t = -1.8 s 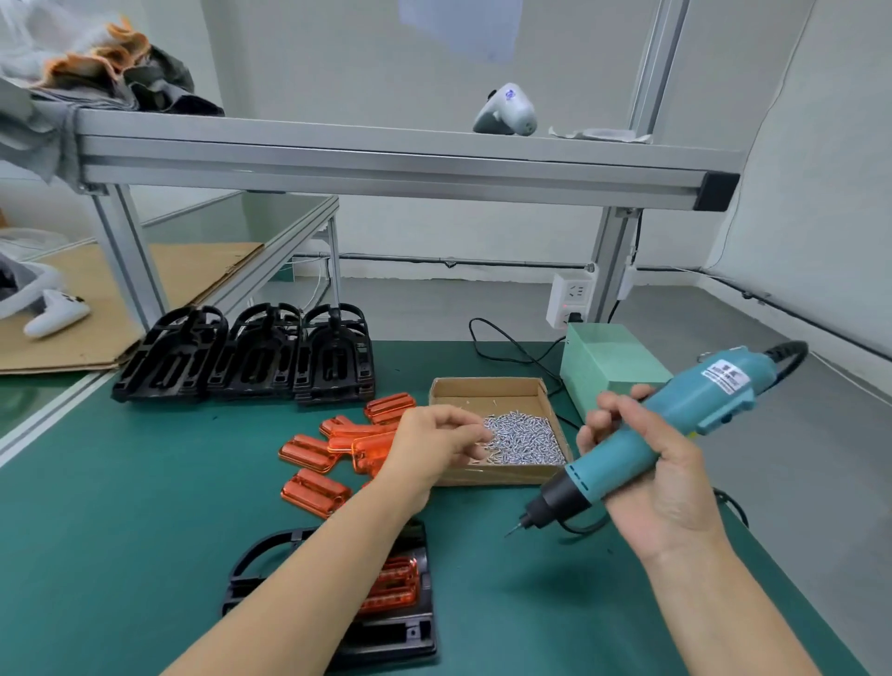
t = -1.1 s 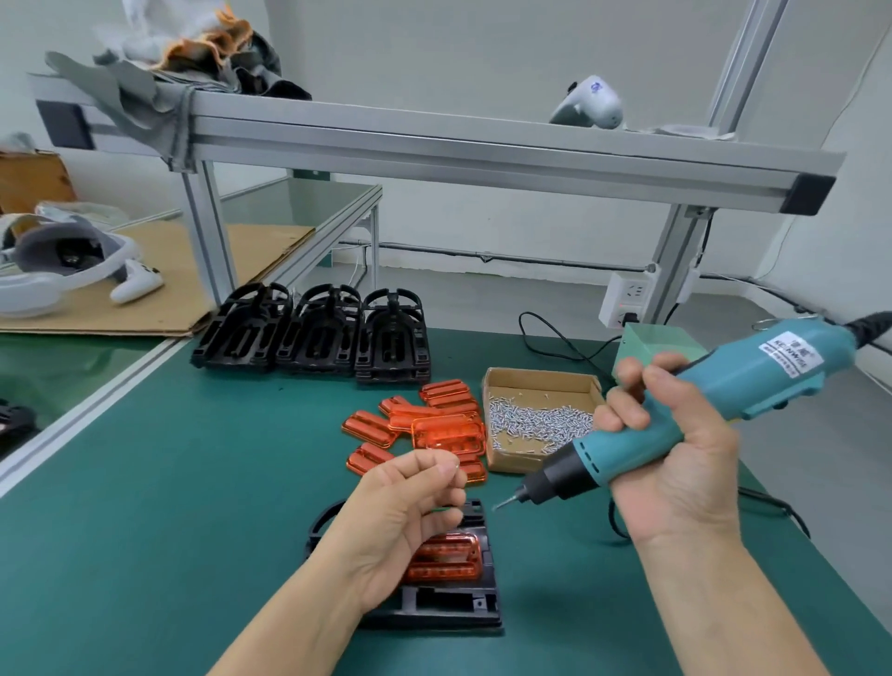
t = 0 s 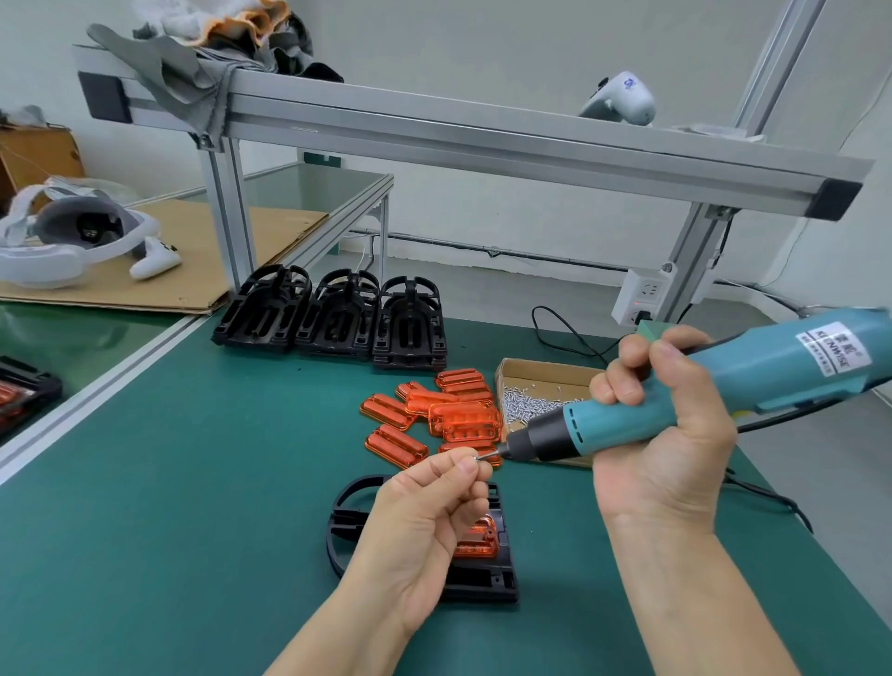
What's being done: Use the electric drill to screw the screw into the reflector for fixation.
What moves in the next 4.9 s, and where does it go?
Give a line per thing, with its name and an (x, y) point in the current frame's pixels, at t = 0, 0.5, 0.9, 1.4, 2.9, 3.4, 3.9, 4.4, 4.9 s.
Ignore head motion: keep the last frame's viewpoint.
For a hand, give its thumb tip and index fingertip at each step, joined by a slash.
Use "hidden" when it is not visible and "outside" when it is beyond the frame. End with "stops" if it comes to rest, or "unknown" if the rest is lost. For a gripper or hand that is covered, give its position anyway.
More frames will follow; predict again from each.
teal electric screwdriver: (704, 387) (696, 396) (689, 397) (654, 391) (546, 388) (544, 394) (543, 377) (679, 398) (750, 439)
small silver screw: (475, 459) (471, 468) (471, 465) (486, 506) (485, 534) (488, 540) hidden hidden hidden
left hand: (480, 468)/(490, 459) (472, 478)/(482, 470) (474, 480)/(479, 461) (442, 512)/(471, 503) (451, 532)/(484, 528) (451, 533)/(484, 530) (476, 560)/(487, 539) (495, 581)/(489, 534) (528, 432)/(534, 432)
right hand: (641, 350)/(672, 344) (622, 363)/(648, 356) (624, 362)/(650, 360) (582, 371)/(607, 364) (480, 403)/(501, 407) (479, 418)/(489, 394) (485, 392)/(498, 378) (613, 374)/(641, 375) (683, 401)/(714, 407)

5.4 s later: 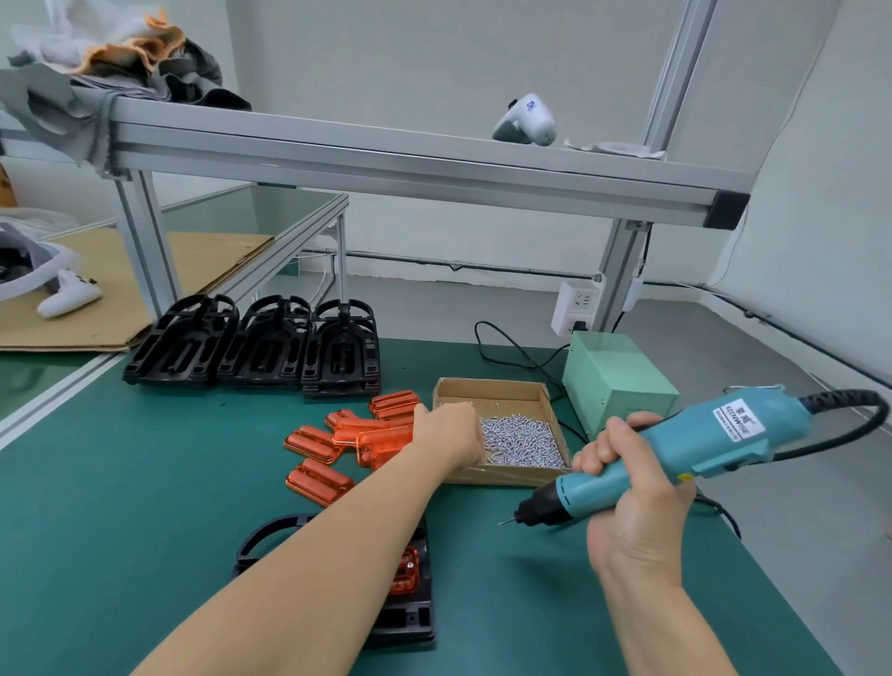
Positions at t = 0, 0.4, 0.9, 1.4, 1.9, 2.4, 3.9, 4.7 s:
teal electric screwdriver: (662, 453) (659, 459) (673, 463) (677, 456) (622, 483) (603, 497) (333, 438) (257, 443)
black base with orange reflector: (376, 583) (376, 583) (376, 583) (376, 583) (376, 583) (376, 583) (351, 581) (349, 582)
small silver screw: hidden hidden hidden hidden (411, 546) (409, 558) (313, 569) (296, 579)
left hand: (477, 447)/(476, 450) (476, 441)/(474, 444) (466, 430)/(471, 437) (424, 519)/(427, 497) (408, 562)/(424, 563) (407, 571)/(421, 573) (357, 640)/(336, 514) (356, 638)/(326, 507)
right hand: (605, 424)/(630, 427) (600, 434)/(626, 434) (606, 437)/(633, 438) (617, 412)/(641, 419) (607, 422)/(629, 426) (596, 425)/(619, 429) (361, 418)/(378, 404) (302, 437)/(312, 421)

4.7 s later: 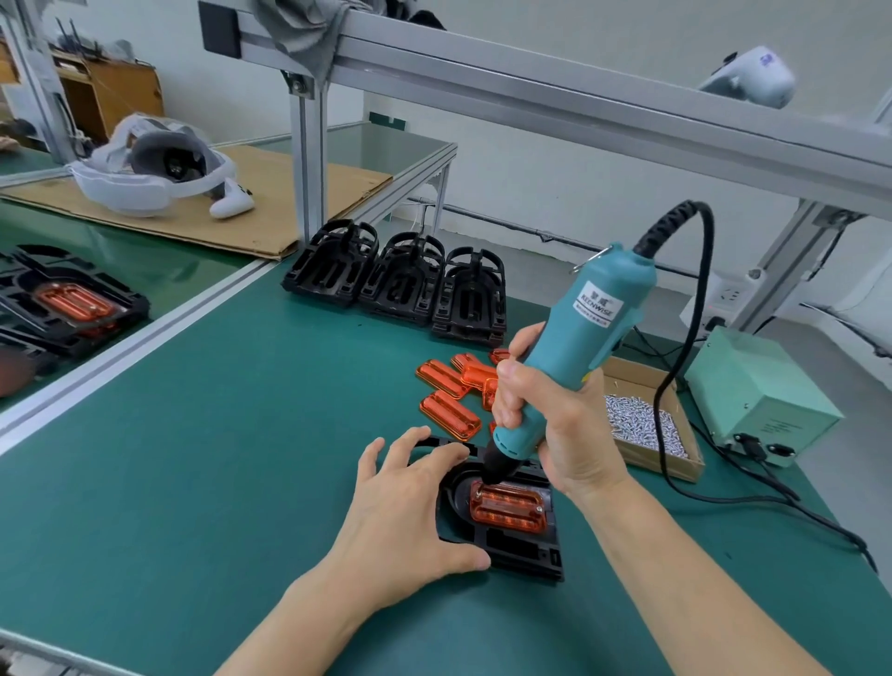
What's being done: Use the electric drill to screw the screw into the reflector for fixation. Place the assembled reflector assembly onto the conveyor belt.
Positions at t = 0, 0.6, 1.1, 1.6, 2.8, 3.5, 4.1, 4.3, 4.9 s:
teal electric screwdriver: (564, 355) (569, 366) (736, 342) (816, 462) (780, 545) (789, 551) (789, 551) (789, 551) hidden
black base with orange reflector: (482, 507) (481, 507) (479, 505) (478, 502) (472, 498) (473, 496) (458, 480) (436, 443) (281, 376)
left hand: (497, 556)/(472, 436) (498, 556)/(476, 439) (495, 555)/(473, 440) (496, 564)/(473, 442) (492, 556)/(470, 443) (499, 554)/(474, 444) (464, 527)/(441, 401) (415, 473)/(364, 374) (265, 384)/(183, 344)
right hand: (493, 366)/(508, 353) (490, 381)/(505, 363) (648, 315)/(680, 318) (771, 392)/(772, 417) (717, 490)/(783, 498) (502, 457)/(492, 429) (489, 441)/(479, 413) (476, 416)/(470, 398) (318, 359)/(324, 329)

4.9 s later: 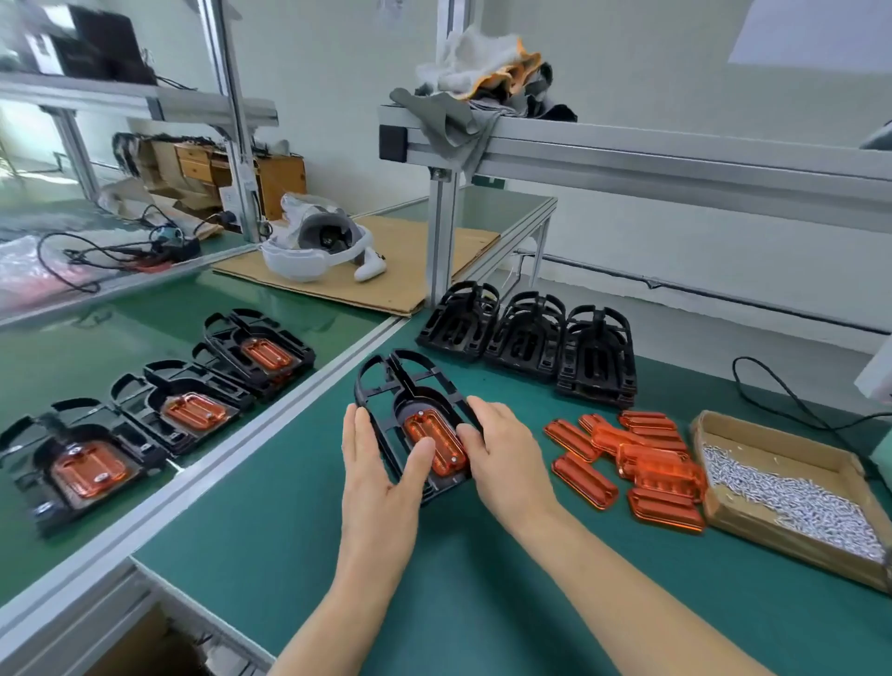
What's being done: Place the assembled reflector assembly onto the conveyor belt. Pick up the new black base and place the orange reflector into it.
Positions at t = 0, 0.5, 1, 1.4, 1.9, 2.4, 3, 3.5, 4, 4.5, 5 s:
black base with orange reflector: (418, 425) (289, 403) (205, 400) (197, 394) (189, 396) (185, 394) (186, 404) (186, 404) hidden hidden hidden
left hand: (426, 437)/(359, 397) (274, 416)/(198, 379) (164, 412)/(93, 387) (161, 407)/(88, 394) (189, 394)/(110, 383) (239, 383)/(179, 361) (446, 383)/(434, 352) (563, 383)/(583, 357) (562, 381)/(583, 359) (560, 373)/(579, 359) (566, 378)/(584, 362)
right hand: (463, 415)/(466, 387) (329, 400)/(321, 405) (262, 398)/(234, 389) (242, 381)/(220, 375) (210, 387)/(208, 354) (293, 397)/(292, 365) (486, 398)/(498, 361) (603, 403)/(613, 369) (608, 383)/(620, 357) (606, 383)/(618, 363) (625, 377)/(634, 375)

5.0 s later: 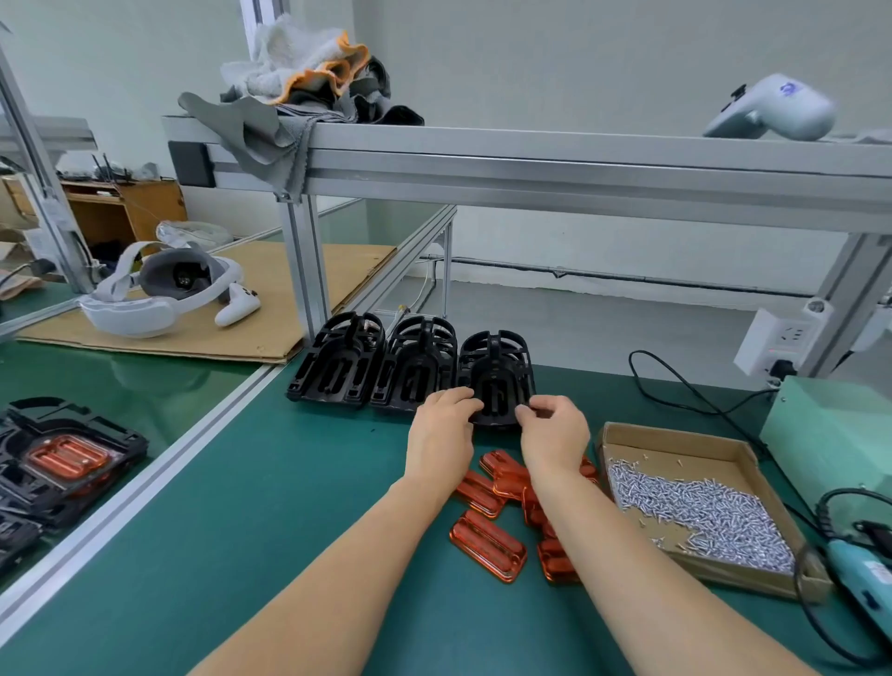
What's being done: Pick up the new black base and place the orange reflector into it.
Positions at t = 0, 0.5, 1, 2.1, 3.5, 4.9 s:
black plastic base: (496, 374) (499, 390) (481, 597) outside outside outside
orange reflector: (560, 562) (560, 562) hidden (577, 564) (592, 579) (567, 662)
left hand: (461, 415)/(479, 393) (448, 382)/(416, 344) (460, 524)/(452, 492) (492, 613)/(503, 593) (582, 616)/(577, 548) (548, 630)/(576, 628)
right hand: (523, 403)/(533, 397) (546, 412)/(550, 397) (567, 569)/(549, 547) (566, 580)/(575, 556) (608, 556)/(565, 564) (618, 662)/outside

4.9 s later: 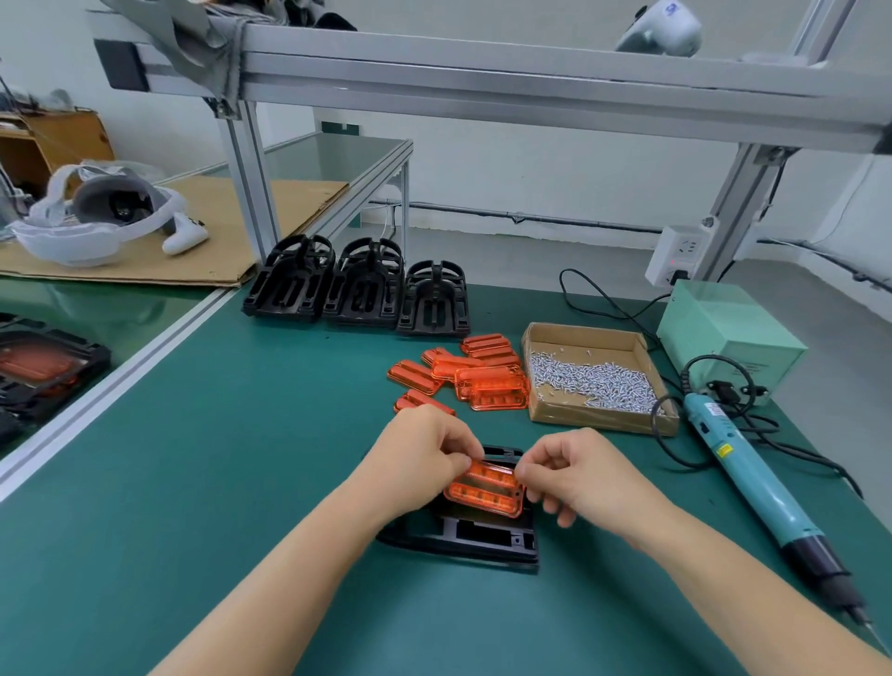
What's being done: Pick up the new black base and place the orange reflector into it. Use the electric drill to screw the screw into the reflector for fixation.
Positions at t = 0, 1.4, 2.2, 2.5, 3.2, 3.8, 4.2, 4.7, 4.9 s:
teal electric screwdriver: (762, 491) (762, 491) (752, 484) (756, 489) (756, 448) (785, 366) (770, 366) (770, 371) (766, 377)
black plastic base: (460, 521) (460, 512) (457, 496) (467, 505) stops
left hand: (465, 454)/(487, 452) (475, 494)/(477, 451) (501, 442)/(509, 424) (559, 384)/(570, 381) (558, 385)/(559, 386) (578, 394)/(581, 395) (580, 391)/(577, 397) (573, 385)/(561, 389) (570, 383)/(561, 391)
right hand: (516, 471)/(517, 485) (488, 492)/(489, 474) (706, 443)/(720, 391) (725, 479)/(746, 450) (721, 460)/(717, 442) (718, 353)/(759, 343) (700, 355)/(740, 343) (704, 363)/(734, 349) (694, 363)/(733, 352)

